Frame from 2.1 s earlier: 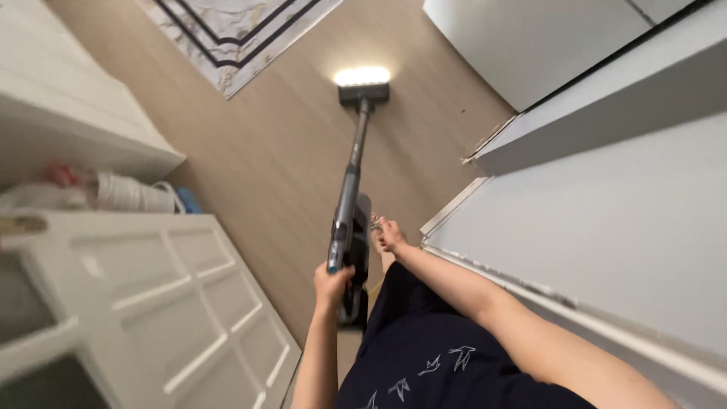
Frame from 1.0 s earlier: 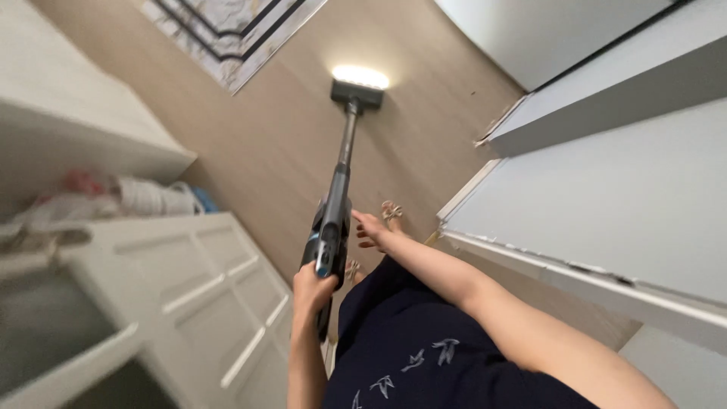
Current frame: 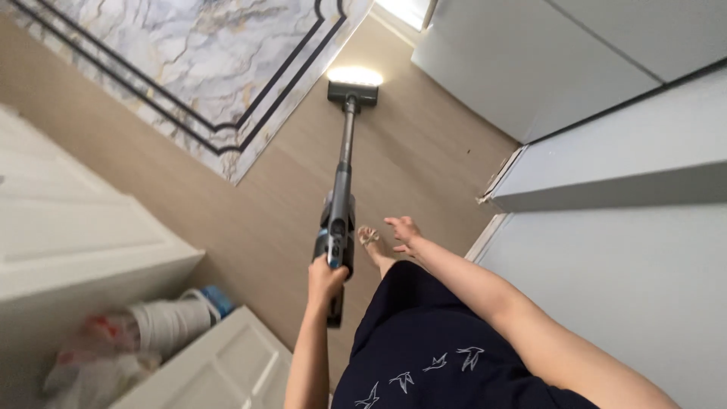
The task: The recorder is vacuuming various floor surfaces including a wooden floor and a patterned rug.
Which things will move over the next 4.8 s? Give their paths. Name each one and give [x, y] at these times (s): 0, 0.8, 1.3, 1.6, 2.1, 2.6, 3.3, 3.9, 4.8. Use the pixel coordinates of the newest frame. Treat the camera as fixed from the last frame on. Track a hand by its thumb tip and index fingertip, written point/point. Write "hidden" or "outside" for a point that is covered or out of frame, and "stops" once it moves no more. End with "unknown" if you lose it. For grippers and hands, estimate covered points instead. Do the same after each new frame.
gray cordless stick vacuum: [341, 199] [355, 75] [318, 227] [274, 309] [303, 245] [367, 150] [314, 260] [285, 293] [433, 209]
left hand: [343, 266]/[334, 261] [342, 133]/[337, 128] [300, 296]/[296, 287] outside/[235, 399] [266, 332]/[263, 320] [344, 215]/[339, 206] [279, 339]/[278, 318] [216, 397]/[216, 379] [409, 274]/[403, 261]
right hand: [385, 220]/[391, 222] [423, 195]/[426, 202] [353, 261]/[354, 260] [287, 290]/[287, 300] [325, 253]/[328, 260] [409, 199]/[410, 207] [336, 256]/[331, 264] [284, 286]/[282, 300] [445, 249]/[440, 255]

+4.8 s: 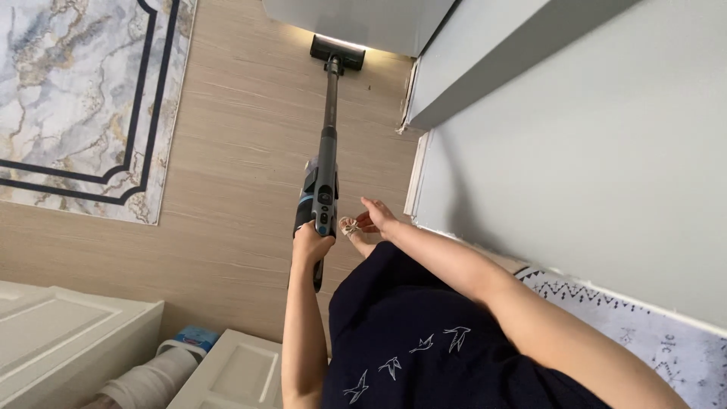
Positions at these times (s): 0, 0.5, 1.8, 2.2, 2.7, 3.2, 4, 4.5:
gray cordless stick vacuum: [326, 165] [312, 316] [378, 163] [371, 218] [366, 362] [394, 321] [420, 337] outside
left hand: [330, 238]/[322, 228] outside [386, 242]/[380, 236] [376, 313]/[368, 302] outside outside outside outside
right hand: [363, 195]/[365, 202] [314, 294]/[319, 302] [362, 176]/[378, 152] [357, 214]/[371, 212] [348, 346]/[353, 351] [379, 302]/[380, 304] [403, 317]/[407, 324] outside

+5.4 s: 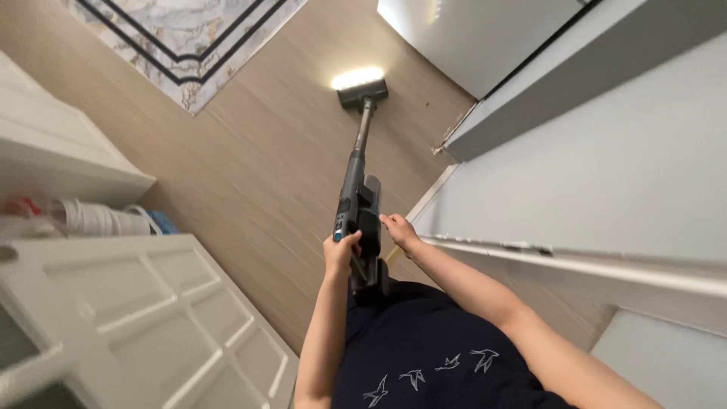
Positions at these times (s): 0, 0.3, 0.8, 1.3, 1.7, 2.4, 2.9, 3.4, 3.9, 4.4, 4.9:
gray cordless stick vacuum: [353, 184] [332, 109] outside outside outside [228, 13] [211, 41] outside outside outside outside
left hand: [359, 232]/[355, 238] [337, 155]/[333, 161] [295, 17]/[288, 24] outside outside [277, 25]/[270, 31] [260, 26]/[261, 36] outside outside outside outside
right hand: [380, 215]/[384, 225] [367, 162]/[367, 172] [345, 54]/[342, 66] outside outside [231, 45]/[247, 57] [223, 69]/[239, 72] outside outside outside outside

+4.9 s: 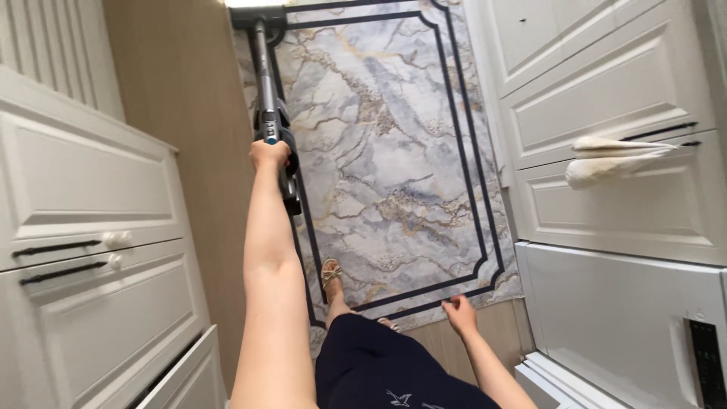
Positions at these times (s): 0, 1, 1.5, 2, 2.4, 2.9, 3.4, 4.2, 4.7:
gray cordless stick vacuum: [269, 105] outside outside outside outside [365, 263] [300, 115] [349, 193] [421, 380]
left hand: [284, 148]/[280, 150] outside outside outside outside [388, 315]/[382, 316] [321, 163]/[312, 166] [373, 248]/[367, 249] outside
right hand: [441, 301]/[452, 297] [392, 396]/[395, 381] outside outside [416, 388]/[417, 380] [458, 300]/[455, 298] [438, 221]/[436, 225] [441, 258]/[438, 260] [427, 358]/[428, 359]

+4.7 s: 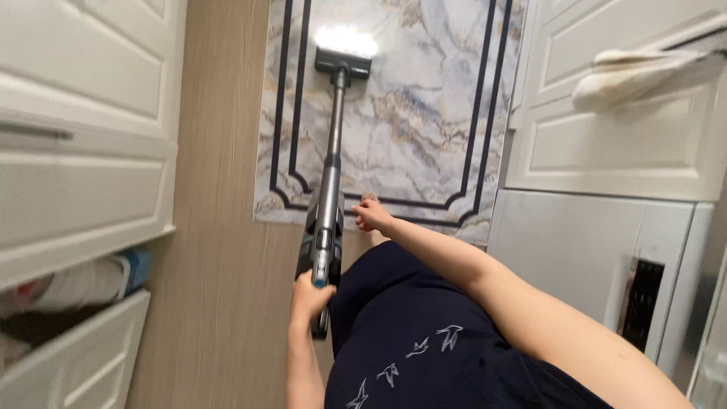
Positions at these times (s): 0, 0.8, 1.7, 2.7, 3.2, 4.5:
gray cordless stick vacuum: [329, 193] [301, 390] [345, 177] outside outside [341, 368]
left hand: [331, 287]/[322, 282] outside [338, 251]/[333, 250] outside [391, 7]/[385, 10] outside
right hand: [351, 207]/[354, 213] [290, 387]/[304, 381] [409, 186]/[398, 195] [488, 46]/[469, 58] [483, 81]/[467, 90] [330, 347]/[335, 348]

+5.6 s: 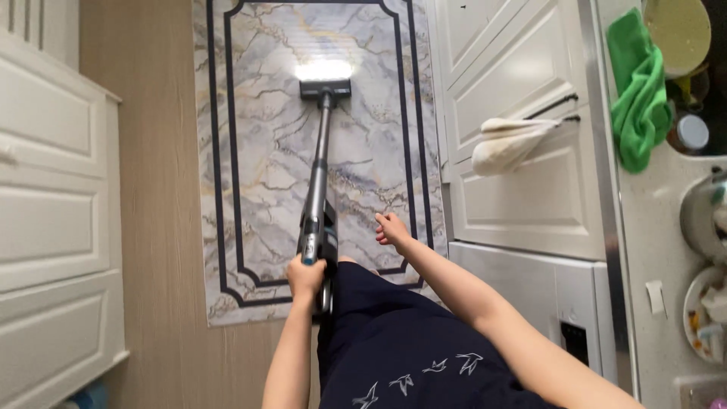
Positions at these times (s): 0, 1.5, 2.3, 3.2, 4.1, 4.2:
gray cordless stick vacuum: [315, 199] [320, 149] outside [353, 394] [375, 110] [372, 78]
left hand: [322, 259]/[314, 259] [327, 219]/[321, 216] outside outside [381, 161]/[376, 166] [378, 134]/[373, 138]
right hand: [377, 216]/[378, 221] [389, 214]/[390, 217] outside [347, 376]/[358, 373] [444, 186]/[440, 195] [446, 169]/[442, 177]

